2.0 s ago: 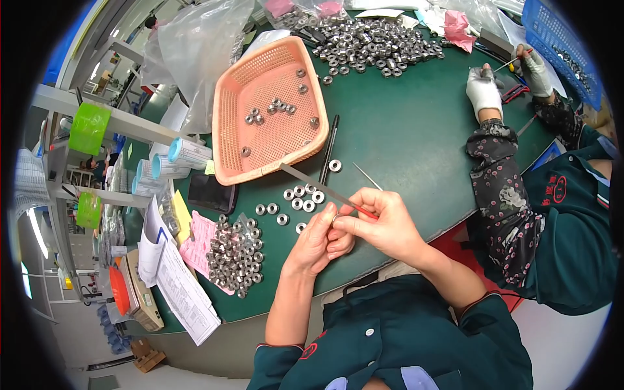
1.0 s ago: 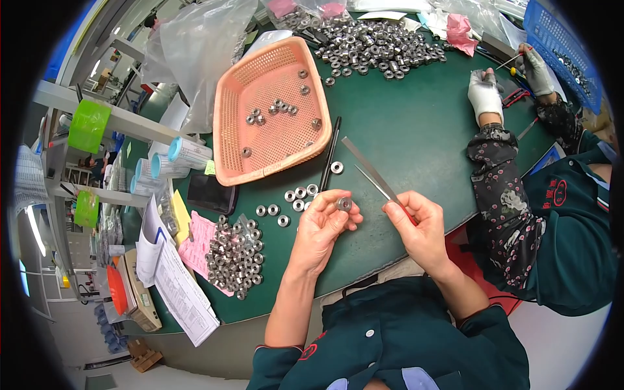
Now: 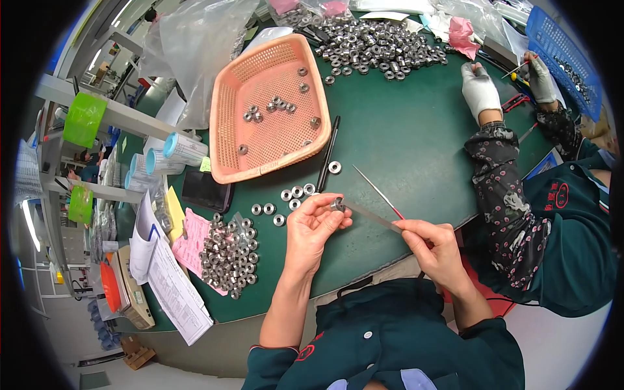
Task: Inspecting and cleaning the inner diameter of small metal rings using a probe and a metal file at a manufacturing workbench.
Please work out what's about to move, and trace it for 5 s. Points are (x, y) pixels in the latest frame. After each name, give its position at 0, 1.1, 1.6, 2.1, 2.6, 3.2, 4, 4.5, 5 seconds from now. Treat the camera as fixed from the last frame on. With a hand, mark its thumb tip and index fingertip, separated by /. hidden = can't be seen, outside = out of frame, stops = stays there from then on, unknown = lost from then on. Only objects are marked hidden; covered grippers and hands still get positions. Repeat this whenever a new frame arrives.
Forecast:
flat metal file with red handle: (378, 218) (385, 205) (402, 194) (365, 201) (370, 214) (368, 215) (337, 210) (341, 203) (355, 193)
small metal ring: (339, 204) (348, 217) (382, 380) (335, 205) (332, 203) (328, 207) (350, 238) (353, 234) (344, 219)
left hand: (338, 212)/(340, 197) (343, 221)/(357, 217) (369, 380)/(388, 353) (329, 211)/(339, 198) (324, 208)/(337, 198) (314, 206)/(336, 213) (338, 228)/(358, 242) (345, 232)/(361, 230) (344, 229)/(348, 210)
right hand: (404, 232)/(397, 224) (407, 229)/(400, 218) (421, 221)/(413, 209) (394, 222)/(391, 221) (399, 230)/(398, 221) (398, 231)/(396, 222) (353, 231)/(352, 233) (355, 228)/(355, 227) (364, 220)/(368, 217)

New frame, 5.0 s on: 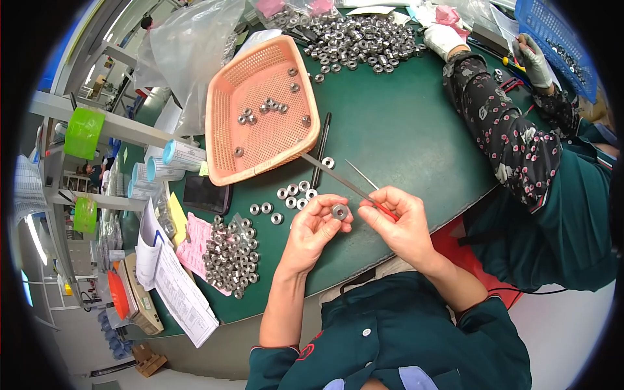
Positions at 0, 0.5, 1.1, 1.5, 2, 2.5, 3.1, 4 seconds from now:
flat metal file with red handle: (348, 184) (390, 173) (418, 169) (411, 177) (404, 179) (400, 177) (407, 178) (402, 175)
small metal ring: (339, 212) (259, 139) hidden hidden hidden hidden hidden hidden
left hand: (340, 221)/(343, 202) (259, 153)/(252, 139) (345, 56)/(343, 53) (356, 51)/(359, 38) (358, 46)/(348, 42) (348, 51)/(335, 47) (357, 53)/(356, 43) (357, 62)/(351, 57)
right hand: (359, 211)/(363, 208) (394, 197)/(403, 197) (415, 190)/(420, 193) (412, 195)/(418, 195) stops

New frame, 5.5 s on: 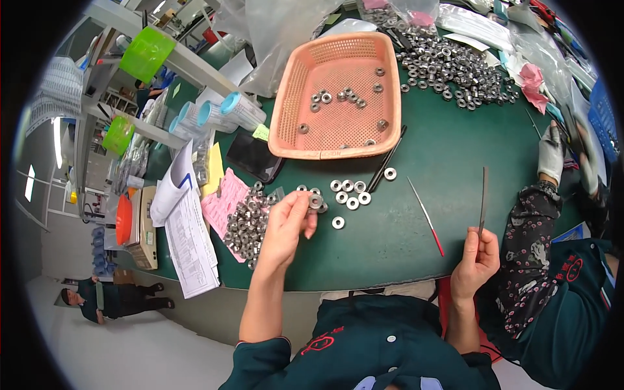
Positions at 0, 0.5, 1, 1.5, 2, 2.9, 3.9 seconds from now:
flat metal file with red handle: (484, 207) (487, 202) (483, 204) (472, 205) (460, 215) (456, 217) (457, 221)
small metal ring: (316, 202) (290, 204) (338, 210) hidden hidden hidden hidden
left hand: (302, 198)/(310, 200) (300, 207)/(294, 196) (342, 218)/(334, 196) (305, 201)/(291, 181) (429, 94)/(430, 85) (446, 106)/(443, 91) (351, 191)/(361, 183)
right hand: (469, 233)/(468, 232) (471, 232)/(471, 229) (469, 233)/(467, 232) (461, 232)/(461, 235) (453, 233)/(455, 235) (453, 234)/(457, 237) (454, 238)/(457, 240)

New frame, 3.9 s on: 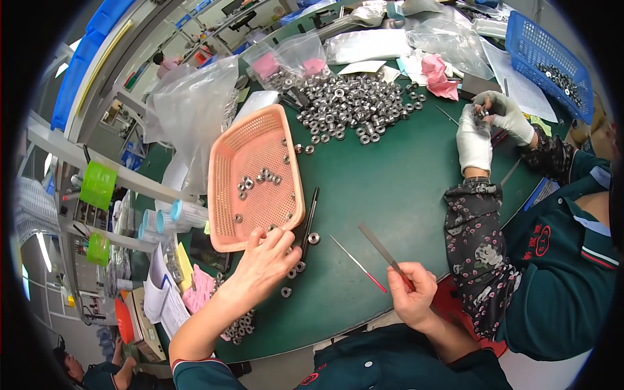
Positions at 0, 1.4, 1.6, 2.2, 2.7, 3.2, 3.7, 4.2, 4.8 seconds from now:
flat metal file with red handle: (386, 255) (390, 251) (390, 245) (392, 246) (388, 252) (387, 254) (385, 252) (393, 245) (393, 247)
small metal ring: hidden (328, 174) (327, 185) (318, 233) (311, 267) stops
left hand: (282, 263)/(287, 254) (320, 177)/(331, 169) (318, 185)/(330, 179) (308, 268)/(307, 261) (301, 132)/(299, 129) (307, 118)/(309, 118) (310, 124)/(309, 119) (312, 207)/(308, 191) (293, 273)/(297, 263)

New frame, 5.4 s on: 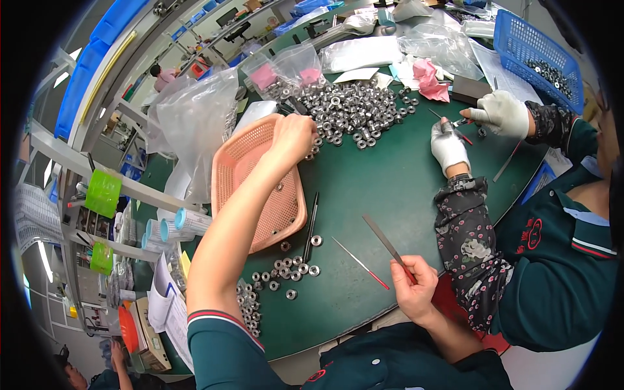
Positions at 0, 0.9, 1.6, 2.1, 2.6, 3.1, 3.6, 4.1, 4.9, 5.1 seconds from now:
small metal ring: hidden hidden hidden (338, 158) (315, 252) (319, 261) (322, 269) stops
small metal ring: hidden hidden hidden hidden hidden hidden hidden hidden (339, 126) (330, 153)
left hand: (310, 140)/(307, 137) (322, 128)/(318, 123) (335, 130)/(336, 125) (331, 154)/(333, 150) (302, 254)/(308, 243) (322, 275)/(322, 266) (311, 160)/(309, 156) (329, 123)/(327, 121) (331, 121)/(332, 123) (320, 150)/(325, 149)

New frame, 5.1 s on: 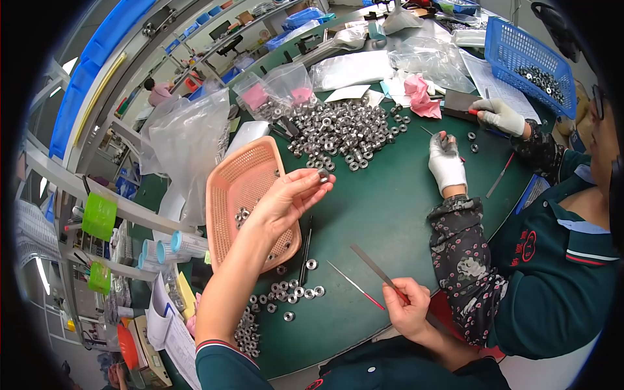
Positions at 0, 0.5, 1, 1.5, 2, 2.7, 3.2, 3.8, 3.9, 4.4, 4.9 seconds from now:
flat metal file with red handle: (379, 273) (382, 265) (378, 266) (344, 302) (353, 295) (353, 288) (351, 285) (357, 281) (359, 281) (357, 284) (355, 284)
small metal ring: (324, 176) (332, 249) (334, 267) hidden hidden hidden hidden hidden hidden hidden hidden
bunch of small metal rings: hidden hidden hidden hidden hidden (325, 122) (325, 122) (330, 131) (330, 131) (348, 184) (345, 189)
left hand: (314, 174)/(318, 173) (337, 259)/(329, 244) (329, 278)/(329, 266) (307, 300)/(309, 286) (275, 279)/(273, 271) (321, 154)/(318, 140) (337, 173)/(339, 155) (349, 123)/(328, 108) (352, 127)/(334, 111) (364, 176)/(354, 145) (324, 169)/(324, 161)
right hand: (382, 288)/(387, 288) (384, 283)/(388, 284) (380, 289)/(382, 285) (361, 314)/(364, 305) (368, 304)/(373, 302) (370, 300)/(374, 298) (369, 297)/(373, 295) stops

